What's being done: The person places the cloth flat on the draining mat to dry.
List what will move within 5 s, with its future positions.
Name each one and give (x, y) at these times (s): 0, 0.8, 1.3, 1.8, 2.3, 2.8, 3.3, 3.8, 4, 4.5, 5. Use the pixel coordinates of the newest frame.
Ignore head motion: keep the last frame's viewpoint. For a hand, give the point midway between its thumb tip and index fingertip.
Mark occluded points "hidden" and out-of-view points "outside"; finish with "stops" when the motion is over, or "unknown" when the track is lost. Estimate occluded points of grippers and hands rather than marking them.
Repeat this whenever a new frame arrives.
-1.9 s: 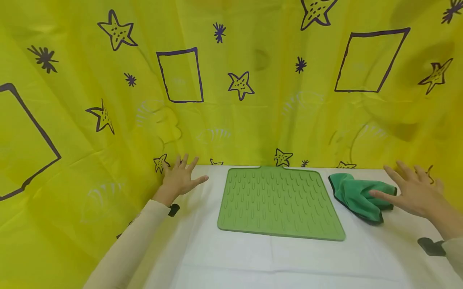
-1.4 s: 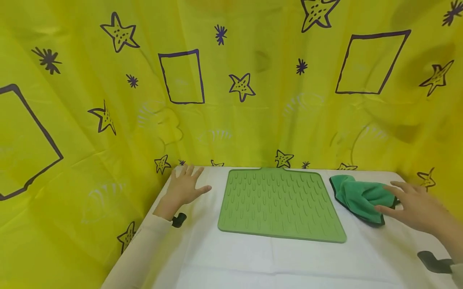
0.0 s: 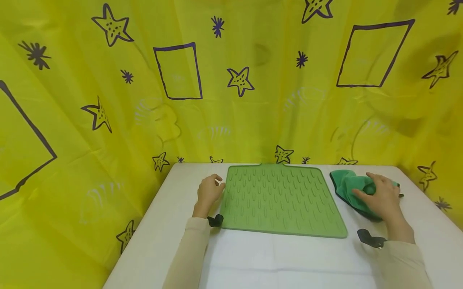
green cloth with black trim: (361, 191) (358, 191) (358, 192) (356, 190) (354, 181) (345, 178) (329, 179) (318, 177) (313, 177) (298, 173) (280, 162)
right hand: (366, 180) (362, 193) (368, 194) (373, 181) (374, 170) (363, 167) (343, 168) (333, 167) (327, 167) (312, 162) (294, 150)

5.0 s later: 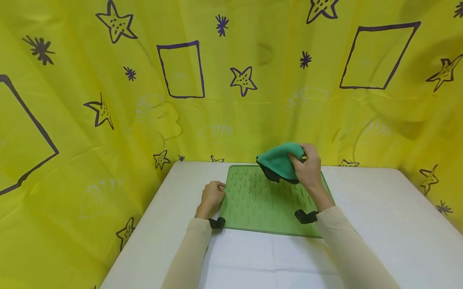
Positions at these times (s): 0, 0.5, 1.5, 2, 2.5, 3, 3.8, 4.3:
green cloth with black trim: (282, 162) (275, 175) (276, 188) (278, 188) (278, 188) (276, 189) (278, 185) (281, 187)
left hand: (227, 190) (227, 190) (227, 190) (228, 189) (246, 187) (260, 197) (267, 197) (264, 194)
right hand: (296, 151) (285, 164) (290, 188) (297, 187) (305, 200) (300, 210) (306, 202) (310, 203)

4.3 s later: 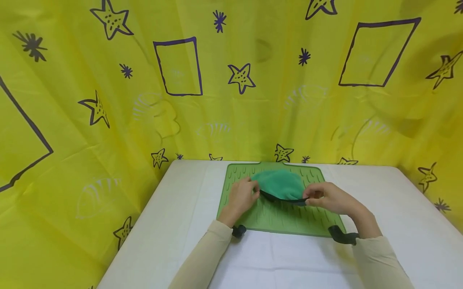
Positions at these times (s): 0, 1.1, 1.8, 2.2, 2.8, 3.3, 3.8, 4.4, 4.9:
green cloth with black trim: (279, 185) (286, 187) (284, 187) (284, 189) (283, 195) (283, 195) (284, 196) (283, 201) (282, 202)
left hand: (263, 192) (263, 192) (248, 178) (250, 183) (249, 204) (253, 191) (250, 196) (247, 208) (252, 200)
right hand: (308, 202) (325, 202) (328, 203) (326, 207) (326, 212) (321, 208) (326, 211) (328, 218) (322, 211)

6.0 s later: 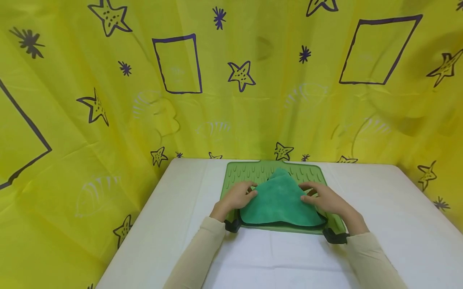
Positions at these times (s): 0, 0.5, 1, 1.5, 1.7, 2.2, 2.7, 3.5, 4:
green cloth with black trim: (281, 200) (280, 201) (281, 201) (283, 202) (283, 202) (282, 201) (281, 201) (280, 195) (276, 191)
left hand: (261, 189) (263, 194) (268, 199) (271, 204) (269, 197) (272, 190) (271, 180) (253, 163) (241, 149)
right hand: (303, 192) (301, 196) (303, 200) (302, 204) (304, 201) (301, 187) (295, 182) (308, 173) (307, 161)

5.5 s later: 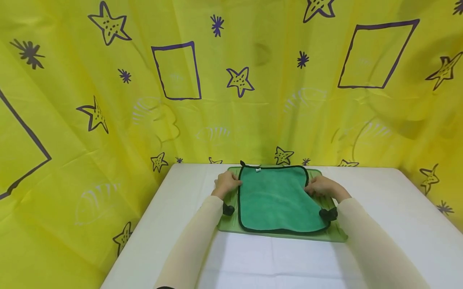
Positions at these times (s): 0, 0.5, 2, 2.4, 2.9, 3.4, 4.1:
left hand: (242, 185) (241, 177) (243, 205) (244, 203) (240, 201) (239, 205) (246, 202)
right hand: (312, 192) (317, 181) (316, 209) (324, 216) (323, 213) (324, 216) (319, 208)

